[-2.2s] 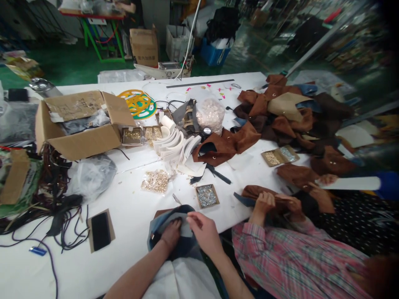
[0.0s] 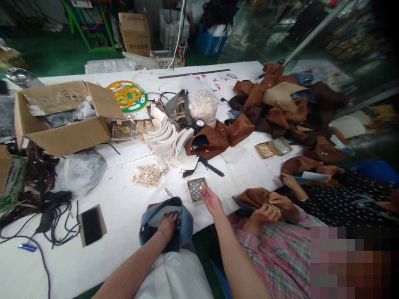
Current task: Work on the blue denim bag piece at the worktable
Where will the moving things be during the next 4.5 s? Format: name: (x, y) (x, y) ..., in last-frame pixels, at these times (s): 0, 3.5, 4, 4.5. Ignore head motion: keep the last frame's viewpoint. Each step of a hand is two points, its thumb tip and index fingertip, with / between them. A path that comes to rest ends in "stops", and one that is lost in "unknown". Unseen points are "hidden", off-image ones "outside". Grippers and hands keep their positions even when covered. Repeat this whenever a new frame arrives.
white stiffener sheet: (163, 216) (166, 213) (173, 216) (172, 215)
left hand: (174, 228)/(180, 222) (163, 227)/(174, 213) (165, 230)/(175, 218) (165, 230)/(176, 218)
right hand: (208, 188)/(205, 187) (168, 219)/(168, 221) unknown

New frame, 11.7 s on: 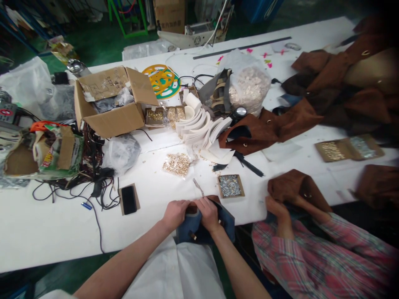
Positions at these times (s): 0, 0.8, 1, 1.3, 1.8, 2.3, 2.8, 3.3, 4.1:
blue denim and brown suede bag piece: (203, 223) (207, 230) (201, 226) (195, 221) (198, 220) (199, 211) (196, 206) (199, 214) (203, 220)
left hand: (188, 208)/(192, 206) (196, 214)/(195, 219) (183, 209)/(183, 215) (176, 213)/(178, 219) (171, 170)/(172, 172) (180, 151)/(180, 151) (180, 151)/(181, 151) (191, 156)/(192, 158) (200, 198)/(200, 198)
right hand: (196, 206)/(193, 203) (216, 206)/(212, 204) (200, 200)/(197, 202) (193, 201)/(190, 202) (195, 199)/(191, 200) (195, 198)/(191, 198) (190, 197)/(188, 197) (196, 200)/(193, 199) (203, 206)/(201, 201)

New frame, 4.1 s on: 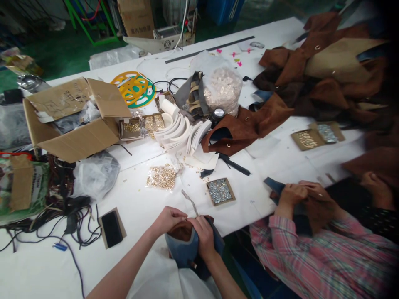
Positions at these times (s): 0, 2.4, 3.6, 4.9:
blue denim and brown suede bag piece: (192, 244) (195, 238) (191, 233) (194, 236)
left hand: (186, 218)/(187, 217) (186, 228)/(178, 213) (170, 229)/(171, 221) (176, 221)/(175, 213)

